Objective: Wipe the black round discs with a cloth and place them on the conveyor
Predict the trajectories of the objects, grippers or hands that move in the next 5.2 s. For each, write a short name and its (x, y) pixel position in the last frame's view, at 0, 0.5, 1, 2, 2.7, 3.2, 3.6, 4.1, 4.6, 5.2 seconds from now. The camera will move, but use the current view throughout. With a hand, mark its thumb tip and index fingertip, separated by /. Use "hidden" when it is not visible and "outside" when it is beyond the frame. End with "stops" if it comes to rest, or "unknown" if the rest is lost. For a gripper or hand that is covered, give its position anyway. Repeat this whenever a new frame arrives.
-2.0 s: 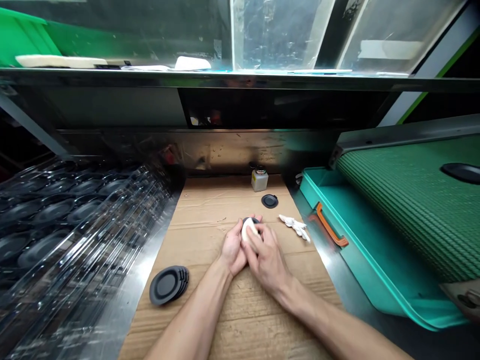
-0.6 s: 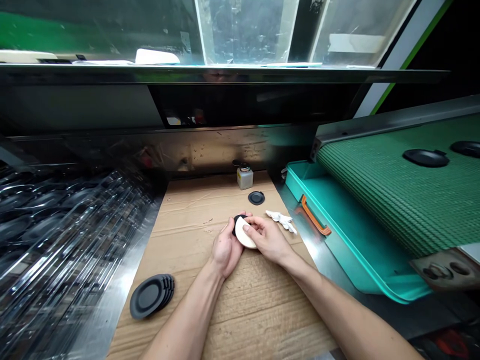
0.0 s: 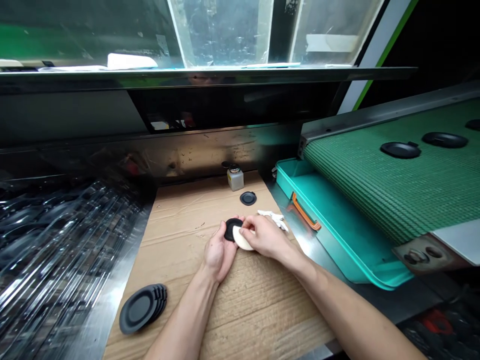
white half-round wiping pad: (241, 238) (235, 229) (244, 227) (243, 239) (234, 235) (246, 217) (240, 220) (241, 217) (248, 222) (240, 241)
left hand: (228, 221)/(238, 216) (229, 221)/(238, 215) (225, 221)/(236, 218) (231, 222)/(242, 218) (227, 223)/(238, 218) (229, 222)/(240, 218) (233, 223)/(242, 217) (228, 222)/(238, 217) (217, 224)/(229, 217) (229, 226)/(239, 220)
right hand: (241, 228)/(241, 232) (237, 223)/(239, 222) (249, 220)/(249, 220) (243, 227)/(243, 229) (240, 224)/(243, 226) (247, 215)/(247, 216) (243, 216)/(246, 220) (244, 217)/(246, 219) (253, 217)/(252, 218) (241, 234)/(238, 235)

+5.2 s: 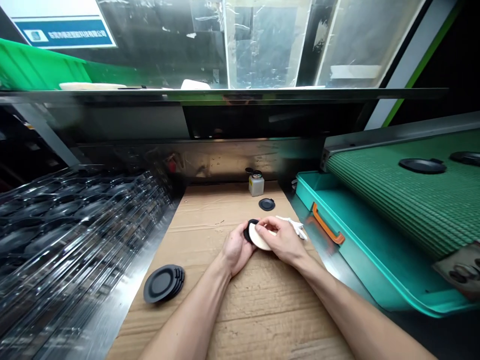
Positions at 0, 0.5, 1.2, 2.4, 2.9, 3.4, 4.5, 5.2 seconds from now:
white half-round wiping pad: (258, 237) (267, 247) (267, 230) (268, 221) (262, 222) (263, 228) hidden (254, 227)
black round disc: (250, 230) (255, 233) (248, 222) (252, 223) (252, 228) (214, 211) hidden (211, 209)
black round disc: (421, 165) (421, 165) (421, 165) (421, 165) (421, 165) (421, 165) (411, 152) (245, 230)
left hand: (249, 222)/(259, 218) (253, 223)/(262, 222) (256, 222)/(243, 207) (261, 224)/(248, 206) (247, 219)/(255, 221) (229, 202)/(216, 201) (440, 156)/(414, 151) (244, 221)/(253, 218)
right hand: (260, 230)/(257, 232) (264, 236)/(265, 240) (272, 221)/(271, 224) (272, 216)/(270, 216) (264, 225)/(264, 219) (265, 228)/(266, 227) (269, 229)/(265, 226) (252, 235)/(251, 220)

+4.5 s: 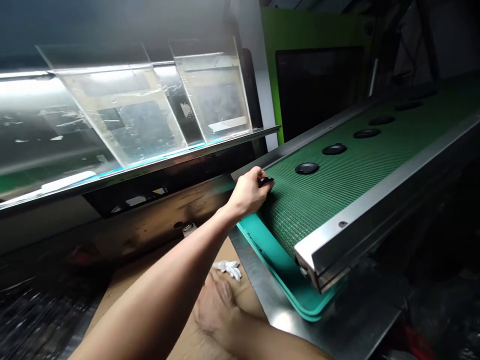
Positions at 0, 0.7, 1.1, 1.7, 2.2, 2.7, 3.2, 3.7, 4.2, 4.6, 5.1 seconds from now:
white half-round wiping pad: hidden (173, 306) (164, 321) (173, 293) (176, 309) (172, 326) (186, 323) (182, 311) (193, 310) (172, 309) (179, 307)
black round disc: (266, 182) (172, 310) (180, 303) (178, 307) (176, 307) (179, 298) (184, 308) (180, 307) (186, 306) (175, 312) (178, 316)
left hand: (274, 184)/(265, 183) (164, 302)/(174, 292) (165, 305)/(175, 295) (165, 304)/(175, 295) (162, 304)/(169, 296) (166, 303)/(175, 293) (169, 303)/(179, 295) stops
right hand: (194, 296)/(195, 292) (169, 321)/(170, 298) (166, 321)/(164, 303) (170, 322)/(169, 305) (175, 318)/(176, 291) (168, 320)/(169, 316) (180, 317)/(178, 319) (184, 306)/(183, 307) (187, 306)/(185, 306) (179, 302)/(182, 289) (184, 301)/(185, 279)

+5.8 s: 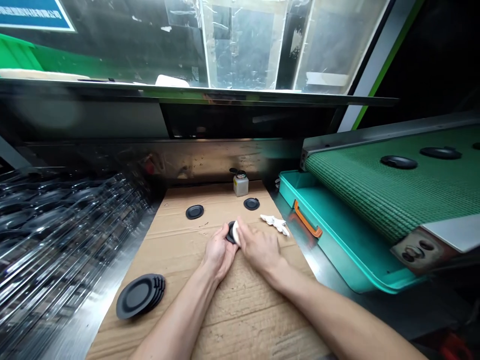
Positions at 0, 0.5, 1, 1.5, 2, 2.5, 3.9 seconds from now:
white half-round wiping pad: (236, 232) (244, 237) (246, 245) (250, 221) (258, 216) (253, 217) (251, 229)
black round disc: (232, 232) (232, 229) (235, 232) (233, 231) (231, 229) (238, 233) (139, 286)
left hand: (229, 225)/(236, 223) (226, 222)/(233, 217) (230, 224)/(237, 220) (225, 223)/(234, 218) (242, 239)/(221, 206) (248, 239)/(233, 212) (152, 283)/(147, 258)
right hand: (242, 229)/(243, 215) (245, 226)/(242, 225) (248, 231)/(245, 232) (257, 215)/(255, 213) (262, 210)/(261, 209) (253, 218)/(256, 210) (253, 225)/(254, 221)

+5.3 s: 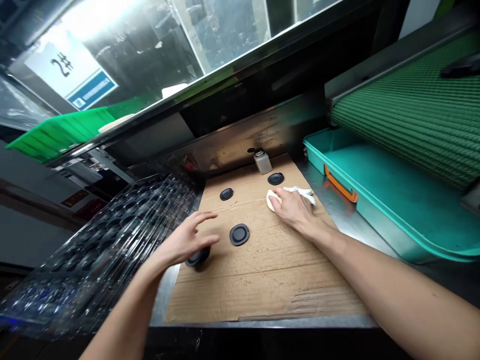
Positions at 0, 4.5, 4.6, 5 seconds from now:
white half-round wiping pad: (272, 200) (279, 209) stops
stack of black round discs: (197, 257) (295, 347) (299, 349) outside
left hand: (221, 241)/(221, 219) (297, 347)/(297, 330) (301, 353)/(299, 332) outside/(306, 341)

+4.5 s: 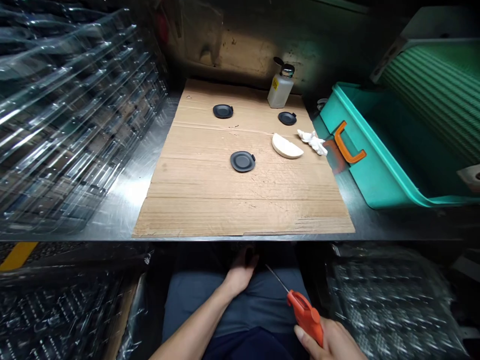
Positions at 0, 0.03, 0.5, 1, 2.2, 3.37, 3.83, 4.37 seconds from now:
stack of black round discs: (250, 256) (253, 257) (258, 265) (254, 263) (234, 306) outside outside outside
orange air blow gun: hidden hidden (300, 312) (293, 324) hidden hidden hidden hidden
left hand: (257, 256)/(254, 247) (259, 259)/(256, 247) (265, 272)/(262, 252) (250, 248)/(256, 253) (249, 313)/(246, 277) outside outside outside

